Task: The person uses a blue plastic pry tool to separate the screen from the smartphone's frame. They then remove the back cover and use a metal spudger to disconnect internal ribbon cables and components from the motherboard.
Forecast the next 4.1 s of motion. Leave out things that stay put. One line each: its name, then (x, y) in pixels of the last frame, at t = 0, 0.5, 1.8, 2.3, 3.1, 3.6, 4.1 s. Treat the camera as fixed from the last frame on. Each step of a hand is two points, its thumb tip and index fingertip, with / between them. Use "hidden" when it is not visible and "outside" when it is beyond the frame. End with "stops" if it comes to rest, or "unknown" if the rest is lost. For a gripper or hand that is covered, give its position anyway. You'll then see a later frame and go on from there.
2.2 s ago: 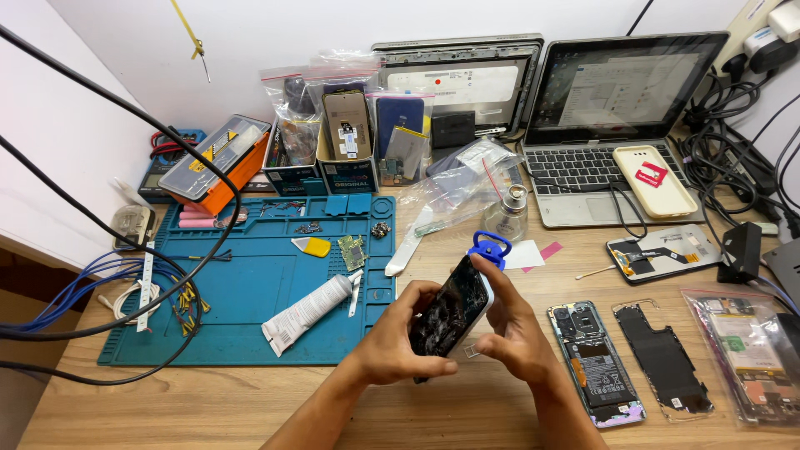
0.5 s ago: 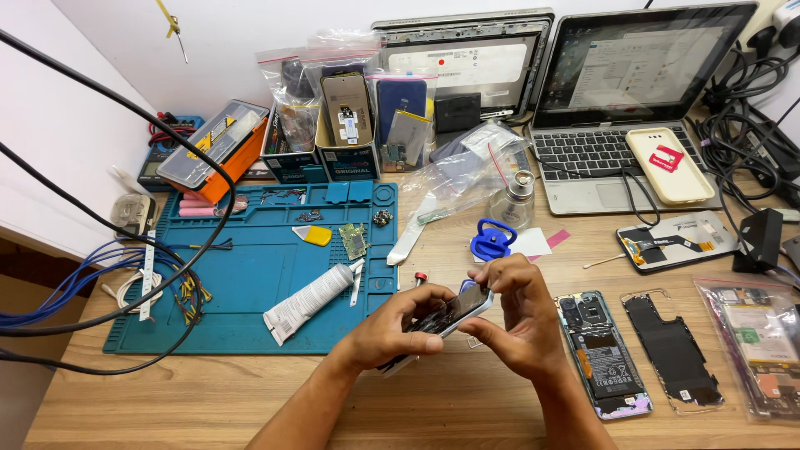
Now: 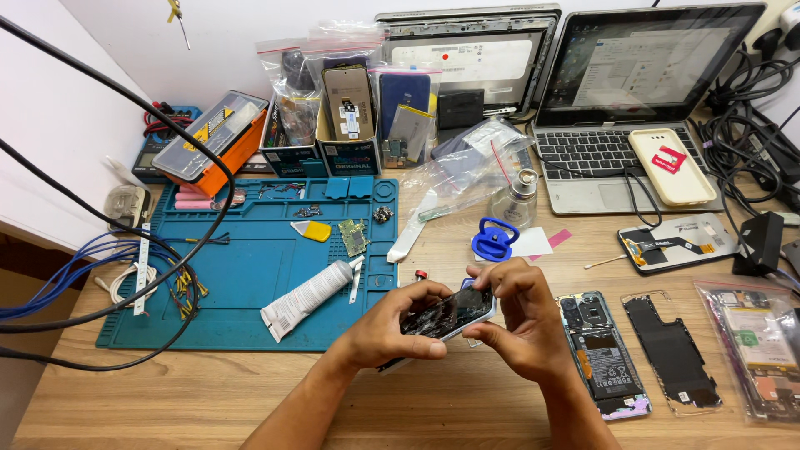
black smartphone body with battery: (440, 321) (432, 327) (428, 329) (426, 330) (402, 329) (409, 305) (411, 311)
light blue phone back cover: (452, 333) (451, 334) (446, 344) (444, 346) (408, 336) (413, 307) (429, 307)
left hand: (445, 359)/(457, 309) (447, 346)/(461, 318) (442, 362)/(451, 323) (441, 363)/(458, 319) (429, 312)/(449, 307) (411, 269)/(435, 262) (414, 271)/(437, 271)
right hand: (470, 336)/(503, 304) (458, 342)/(487, 312) (449, 360)/(485, 332) (450, 357)/(479, 336) (433, 309)/(453, 285) (447, 286)/(465, 254) (410, 335)/(441, 255)

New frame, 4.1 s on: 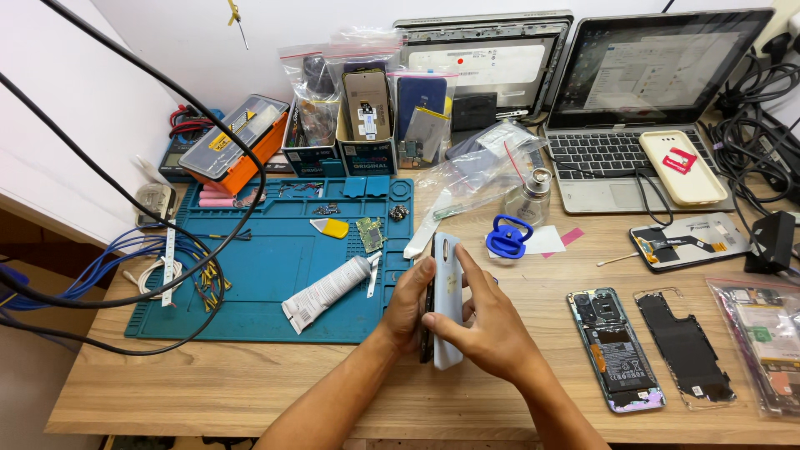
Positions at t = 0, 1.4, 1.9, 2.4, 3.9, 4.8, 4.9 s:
black smartphone body with battery: (430, 304) (423, 294) (438, 291) (440, 297) (402, 280) (420, 296) (417, 297)
light blue phone back cover: (448, 300) (500, 297) (505, 299) (514, 300) (501, 322) (510, 343) (505, 343)
left hand: (434, 265)/(454, 266) (399, 256)/(460, 265) (413, 253)/(464, 269) (427, 259)/(447, 258) (377, 246)/(409, 242) (424, 270)/(421, 259) (421, 271)/(419, 260)
right hand: (430, 326)/(459, 251) (514, 296)/(496, 280) (516, 298)/(504, 279) (521, 299)/(512, 278) (517, 316)/(517, 287) (493, 363)/(497, 339) (482, 364)/(493, 338)

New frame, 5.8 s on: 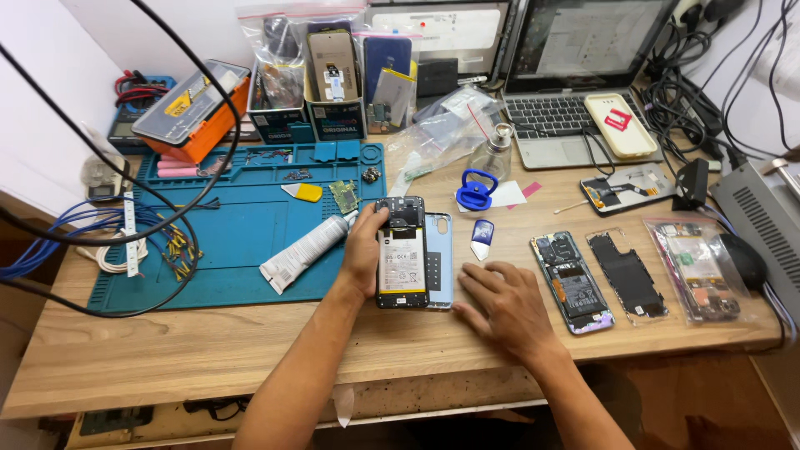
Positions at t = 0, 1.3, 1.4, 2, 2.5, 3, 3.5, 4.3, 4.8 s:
black smartphone body with battery: (401, 252) (341, 226) (341, 226) (359, 231) (369, 238) (426, 251) (452, 299) (451, 302) (468, 307)
red-capped precision screwdriver: hidden (390, 248) (390, 248) (401, 244) (456, 290) (468, 297) (498, 316) (520, 270) (502, 309)
left hand: (386, 216)/(394, 213) (280, 191)/(325, 181) (284, 191)/(329, 181) (331, 195)/(370, 194) (339, 197)/(373, 192) (405, 234)/(388, 219) (420, 342)/(407, 267) (424, 347)/(404, 291) (448, 352)/(423, 296)
right hand: (459, 309)/(460, 285) (414, 273)/(413, 265) (399, 261)/(404, 258) (410, 244)/(421, 236) (467, 306)/(461, 285) (432, 318)/(466, 260) (490, 338)/(476, 281) (499, 302)/(499, 263) (492, 339)/(474, 274)

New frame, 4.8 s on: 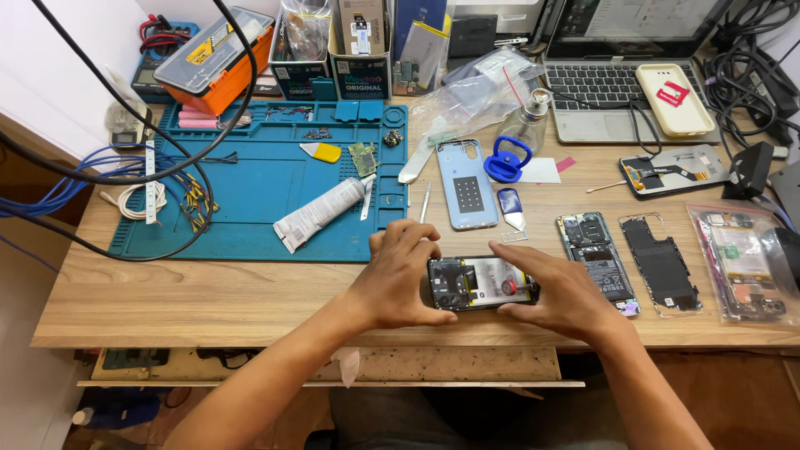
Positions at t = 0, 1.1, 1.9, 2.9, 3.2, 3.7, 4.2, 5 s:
black smartphone body with battery: (482, 283) (456, 252) (456, 251) (463, 259) stops
red-capped precision screwdriver: (519, 288) (471, 220) (468, 227) (463, 220) (462, 219) (458, 218) (457, 227) (461, 218)
left hand: (457, 326)/(436, 267) (436, 290)/(435, 247) (435, 291)/(437, 243) (443, 295)/(438, 249) (446, 293)/(443, 247) (443, 291)/(449, 241) (444, 288)/(440, 244) (445, 289)/(441, 244)
right hand: (505, 318)/(492, 249) (474, 228)/(480, 202) (455, 233)/(456, 225) (454, 231)/(449, 211) (454, 239)/(457, 214) (457, 227)/(457, 215) (462, 221)/(462, 211) (457, 236)/(459, 213)

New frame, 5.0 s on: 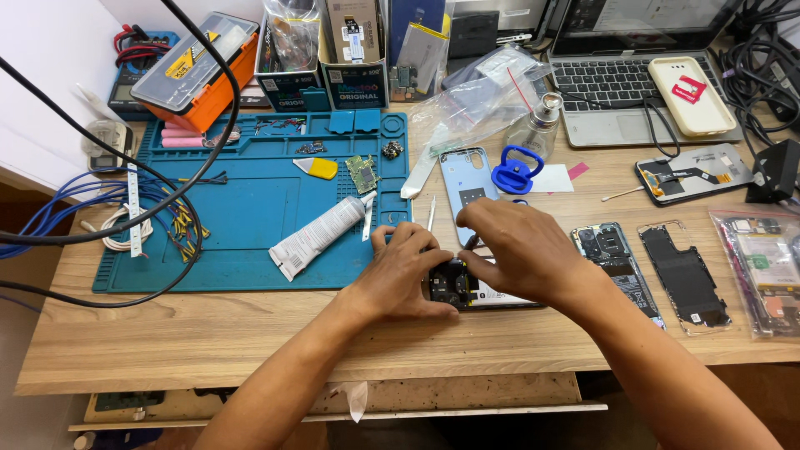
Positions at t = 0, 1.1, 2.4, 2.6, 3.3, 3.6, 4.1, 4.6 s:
red-capped precision screwdriver: (472, 243) (526, 215) hidden hidden (441, 251) (449, 247) (450, 243) (451, 240)
left hand: (457, 317)/(451, 267) (477, 230)/(474, 218) (437, 288)/(432, 266) stops
right hand: (469, 261)/(471, 237) (524, 231)/(530, 212) (457, 252)/(453, 252) (451, 258)/(451, 260) (452, 250)/(448, 243) (459, 257)/(444, 249) (455, 260)/(449, 238) (451, 249)/(452, 238)

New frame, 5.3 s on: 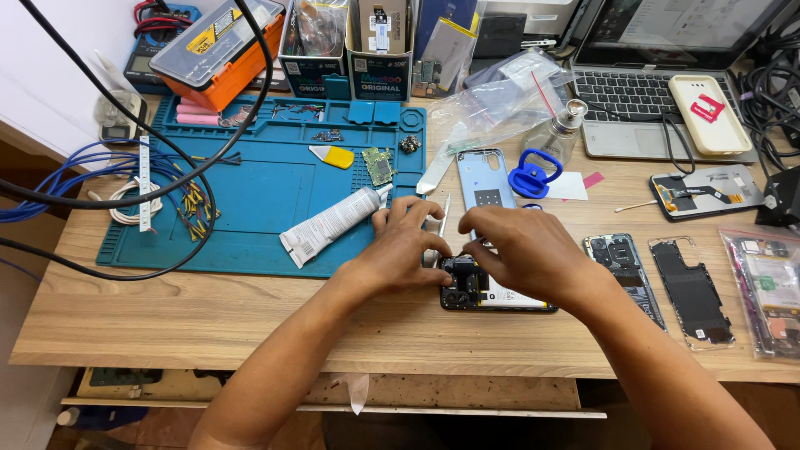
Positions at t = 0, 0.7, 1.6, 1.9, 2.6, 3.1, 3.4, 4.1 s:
red-capped precision screwdriver: (478, 241) (476, 246) (472, 252) (472, 251) (444, 247) (444, 243) (445, 244) (453, 241)
left hand: (449, 287)/(446, 266) (449, 286)/(443, 258) (441, 268)/(443, 264) stops
right hand: (477, 253)/(469, 242) (480, 259)/(471, 244) (473, 261)/(473, 257) (467, 260)/(469, 256) (461, 251)/(456, 254) (453, 255)/(441, 245) (454, 247)/(452, 241) (448, 254)/(455, 234)

